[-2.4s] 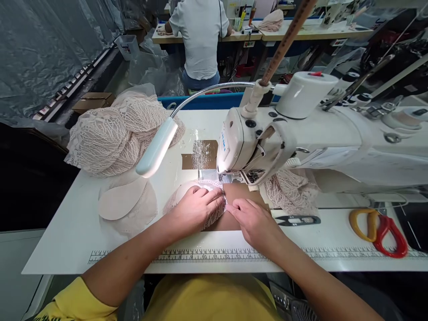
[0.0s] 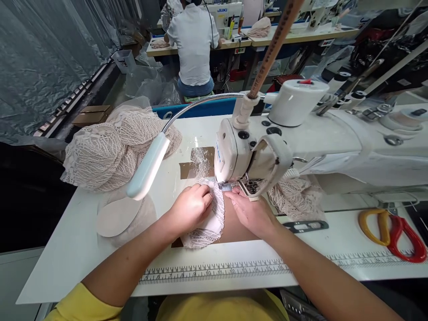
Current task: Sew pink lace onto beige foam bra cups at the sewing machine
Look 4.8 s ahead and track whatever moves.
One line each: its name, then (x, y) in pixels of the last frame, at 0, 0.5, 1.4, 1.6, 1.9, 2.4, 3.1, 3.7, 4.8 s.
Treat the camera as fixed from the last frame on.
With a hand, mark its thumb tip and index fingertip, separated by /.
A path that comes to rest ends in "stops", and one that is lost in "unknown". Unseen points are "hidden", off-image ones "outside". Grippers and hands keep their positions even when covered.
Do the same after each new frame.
beige foam bra cup with pink lace: (206, 217) (205, 216) (202, 193) (201, 190) (198, 187) (197, 185) (197, 189) (199, 191) hidden
left hand: (212, 202)/(212, 199) (213, 207)/(221, 194) (213, 198)/(221, 191) (214, 198)/(221, 191) (212, 196)/(218, 187) (216, 205)/(221, 197) (178, 184)/(169, 194) (206, 206)/(198, 208) unknown
right hand: (235, 198)/(225, 194) (233, 203)/(220, 194) (233, 204)/(220, 195) (233, 205)/(221, 195) (231, 199)/(219, 190) (231, 202)/(218, 192) (218, 210)/(212, 207) (219, 209)/(216, 213) (227, 217)/(218, 217)

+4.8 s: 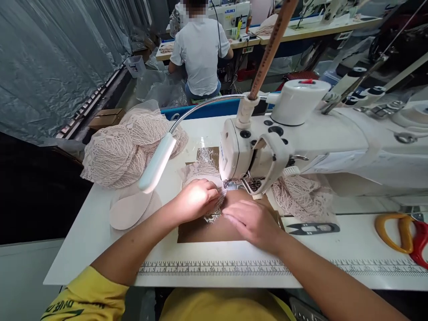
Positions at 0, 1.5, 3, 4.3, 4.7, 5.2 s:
beige foam bra cup with pink lace: hidden (202, 185) (198, 181) (178, 174) stops
beige foam bra cup with pink lace: (132, 211) (132, 211) (132, 211) (124, 225) (205, 255) (220, 227)
right hand: (231, 216)/(223, 215) (240, 204)/(226, 198) (242, 202)/(229, 197) (237, 202)/(228, 196) (238, 209)/(231, 206) (232, 212)/(234, 217)

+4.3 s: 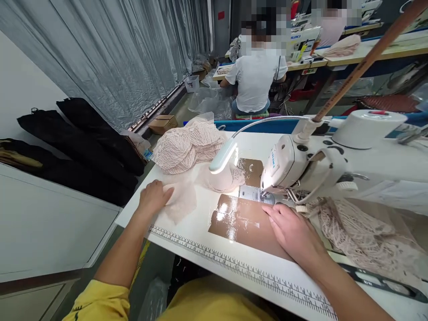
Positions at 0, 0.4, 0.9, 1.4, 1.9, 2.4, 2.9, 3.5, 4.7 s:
beige foam bra cup with pink lace: (173, 201) (239, 244) (253, 231) (258, 232) (249, 225) (244, 212) (243, 212) (243, 209) (242, 191)
left hand: (174, 187)/(167, 188) (234, 226)/(241, 215) (249, 197)/(255, 198) (260, 215)/(264, 210) (252, 212)/(260, 199) (250, 207)/(259, 204) (254, 211)/(260, 204) (252, 209)/(265, 204) (252, 210)/(260, 202)
right hand: (274, 216)/(264, 208) (277, 219)/(268, 215) (267, 222)/(269, 228) (270, 217)/(264, 209) (266, 216)/(264, 207) (279, 213)/(268, 205) (277, 215)/(262, 204) (273, 213)/(261, 202) (274, 212)/(261, 202)

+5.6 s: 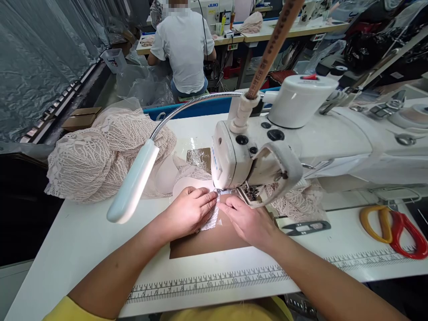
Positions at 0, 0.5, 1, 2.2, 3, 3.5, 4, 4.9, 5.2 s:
beige foam bra cup with pink lace: (197, 198) (198, 197) (197, 194) (193, 186) (191, 204) (192, 205) (190, 199) (186, 191) (183, 188)
left hand: (211, 211)/(218, 201) (215, 213)/(219, 197) (214, 211)/(216, 193) (208, 200)/(216, 194) (211, 212)/(206, 203) (217, 214)/(222, 202) (215, 211)/(220, 200) (207, 200)/(214, 191) (205, 194)/(209, 188)
right hand: (235, 210)/(218, 204) (238, 207)/(222, 200) (236, 217)/(221, 212) (235, 205)/(221, 199) (236, 205)/(224, 197) (233, 212)/(222, 209) (234, 216)/(224, 214) (233, 210)/(218, 201) (230, 207)/(218, 198)

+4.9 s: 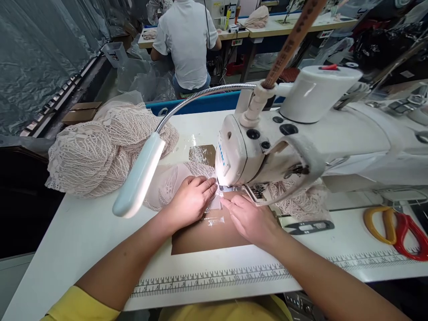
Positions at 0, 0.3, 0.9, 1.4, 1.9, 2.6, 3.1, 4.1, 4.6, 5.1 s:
beige foam bra cup with pink lace: (189, 187) (186, 184) (175, 189) (198, 233) (198, 232) (217, 228) (207, 212) (201, 200) (197, 191) (201, 224)
black thread snips: (310, 227) (307, 228) (303, 229) (300, 231) (307, 248) (235, 217) (234, 215) (233, 223) (231, 213) (240, 211)
left hand: (210, 197)/(216, 189) (208, 191)/(211, 185) (196, 197)/(203, 194) (193, 220)/(194, 192) (193, 212)/(198, 201) (218, 222)/(220, 206) (207, 213)/(219, 198) (206, 209)/(220, 200) (204, 200)/(216, 190) (208, 239)/(210, 220)
right hand: (235, 207)/(221, 198) (232, 205)/(220, 195) (286, 234)/(266, 220) (315, 237)/(290, 226) (308, 247)/(291, 236) (244, 215)/(225, 204) (240, 212)/(225, 202) (237, 217)/(224, 208) (237, 208)/(222, 195) (231, 209)/(221, 197)

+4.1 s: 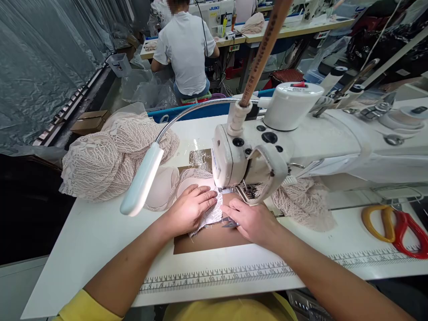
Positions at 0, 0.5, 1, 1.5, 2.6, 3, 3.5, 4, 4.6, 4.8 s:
beige foam bra cup with pink lace: (201, 202) (197, 193) (200, 224) (204, 245) (211, 257) (217, 249) (216, 257) stops
black thread snips: (231, 223) (230, 214) (237, 209) (232, 217) (231, 222) (235, 214) (235, 218) (231, 221) (229, 221) (227, 222)
left hand: (206, 210)/(219, 202) (203, 202)/(215, 192) (208, 239)/(209, 220) (210, 221)/(208, 214) (215, 236)/(218, 228) (179, 219)/(185, 212) (218, 229)/(215, 224) (220, 229)/(219, 228) (221, 231)/(219, 231) (222, 232)/(216, 234)
right hand: (236, 217)/(223, 209) (236, 209)/(221, 197) (229, 209)/(219, 199) (222, 217)/(211, 202) (220, 225)/(215, 216) (228, 219)/(232, 224) (225, 221)/(224, 221) (223, 226)/(215, 221) (220, 223)/(216, 224) (219, 223)/(217, 225)

